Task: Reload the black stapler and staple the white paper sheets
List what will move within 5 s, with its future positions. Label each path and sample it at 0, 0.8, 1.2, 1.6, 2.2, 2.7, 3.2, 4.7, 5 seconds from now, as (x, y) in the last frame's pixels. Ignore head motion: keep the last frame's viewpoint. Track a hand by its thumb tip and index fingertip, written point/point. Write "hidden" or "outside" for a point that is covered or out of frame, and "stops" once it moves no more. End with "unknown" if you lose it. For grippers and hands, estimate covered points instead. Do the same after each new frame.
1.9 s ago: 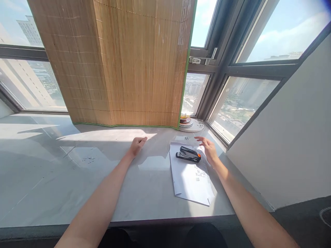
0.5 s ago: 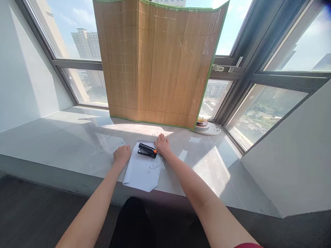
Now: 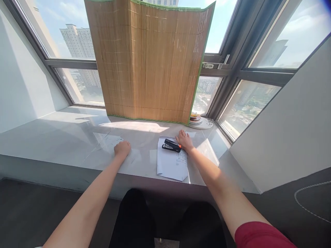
black stapler: (172, 145) (171, 146) (193, 152) (192, 158) (185, 155) (185, 155) (186, 156) (169, 153) (170, 153)
white paper sheets: (173, 158) (173, 160) (167, 153) (168, 154) (166, 150) (168, 153) stops
left hand: (127, 143)/(125, 147) (165, 159)/(167, 158) (166, 160)/(165, 153) (170, 163)/(169, 156) (178, 170)/(181, 162) (179, 172)/(182, 164) (178, 171)/(182, 165) (151, 150)/(154, 147) (146, 147)/(148, 146)
right hand: (177, 137)/(179, 132) (175, 150)/(172, 143) (196, 154)/(193, 148) (195, 159)/(190, 153) (184, 158)/(179, 149) (185, 159)/(178, 151) (183, 160)/(176, 154) (180, 150)/(177, 149) (181, 153)/(179, 150)

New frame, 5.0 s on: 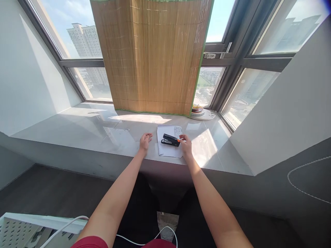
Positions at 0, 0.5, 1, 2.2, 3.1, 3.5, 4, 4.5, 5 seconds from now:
short strip of staples: hidden hidden (155, 135) (142, 140) (160, 133) (190, 125) stops
left hand: (149, 135)/(151, 135) (149, 134)/(152, 135) (139, 136)/(144, 132) (138, 137)/(143, 132) (148, 137)/(149, 136) (151, 139)/(152, 137) (151, 139)/(152, 138) (152, 125)/(153, 122) (153, 126)/(154, 124)
right hand: (181, 140)/(179, 137) (178, 138)/(175, 137) (167, 140)/(167, 137) (168, 138)/(169, 135) (160, 134)/(159, 131) (189, 127)/(189, 124) (190, 130)/(190, 128) (186, 134)/(187, 131) (186, 135)/(187, 131)

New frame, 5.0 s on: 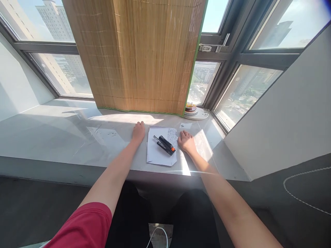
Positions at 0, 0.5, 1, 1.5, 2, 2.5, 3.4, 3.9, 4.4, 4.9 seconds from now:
black stapler: (165, 145) (165, 145) (165, 145) (165, 145) (167, 144) (167, 144) (171, 143) (166, 150) (165, 151) (167, 148)
silver strip of staples: (144, 126) (147, 129) (145, 130) (148, 136) (152, 139) (153, 141) hidden hidden hidden hidden
left hand: (144, 128)/(144, 125) (145, 130)/(146, 129) (144, 131)/(146, 130) (146, 138)/(150, 134) (151, 139)/(153, 139) (153, 140)/(153, 141) (155, 143)/(157, 142) (158, 150)/(158, 141) (159, 153)/(158, 148) (160, 151)/(158, 148)
right hand: (180, 137)/(181, 133) (187, 139)/(183, 139) (185, 137)/(183, 138) (181, 139)/(178, 140) (167, 147)/(166, 142) (169, 146)/(167, 142) (173, 143)/(171, 138) (169, 151)/(165, 145) stops

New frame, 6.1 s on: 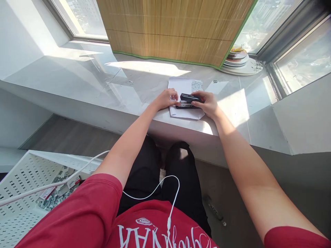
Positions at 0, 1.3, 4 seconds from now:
white paper sheets: (186, 99) (185, 98) (179, 98)
left hand: (179, 105)/(176, 101) (179, 104)/(175, 102) (193, 106)/(185, 95)

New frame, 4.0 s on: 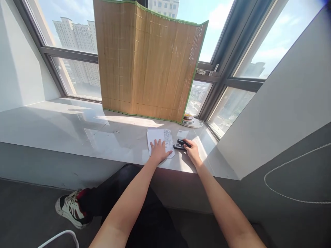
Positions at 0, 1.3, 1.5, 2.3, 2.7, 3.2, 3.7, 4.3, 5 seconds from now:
white paper sheets: (160, 144) (160, 143) (161, 144) (163, 144) (163, 144) (163, 144) (163, 144) (163, 145) (175, 148)
left hand: (172, 150)/(165, 141) (174, 153)/(173, 146) (175, 155)/(173, 146) (177, 155)/(169, 144) (177, 155)/(169, 144) (177, 155)/(169, 144) (176, 155)/(169, 144) (174, 154)/(169, 145) (146, 135)/(145, 147)

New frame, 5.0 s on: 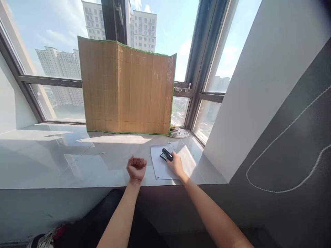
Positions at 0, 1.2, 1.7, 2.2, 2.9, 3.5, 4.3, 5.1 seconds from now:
black stapler: (167, 156) (132, 158) (132, 158) (132, 158) (132, 158) (158, 160) stops
white paper sheets: (165, 163) (163, 165) (128, 167) (131, 167) (156, 167) stops
left hand: (133, 154)/(133, 167) (153, 182)/(154, 186) unknown
right hand: (168, 160)/(169, 159) (159, 147)/(159, 144) (129, 147)/(131, 143) (132, 148)/(137, 141) (155, 150)/(158, 145) (156, 153)/(156, 153) (162, 160)/(161, 156) (166, 156)/(165, 159)

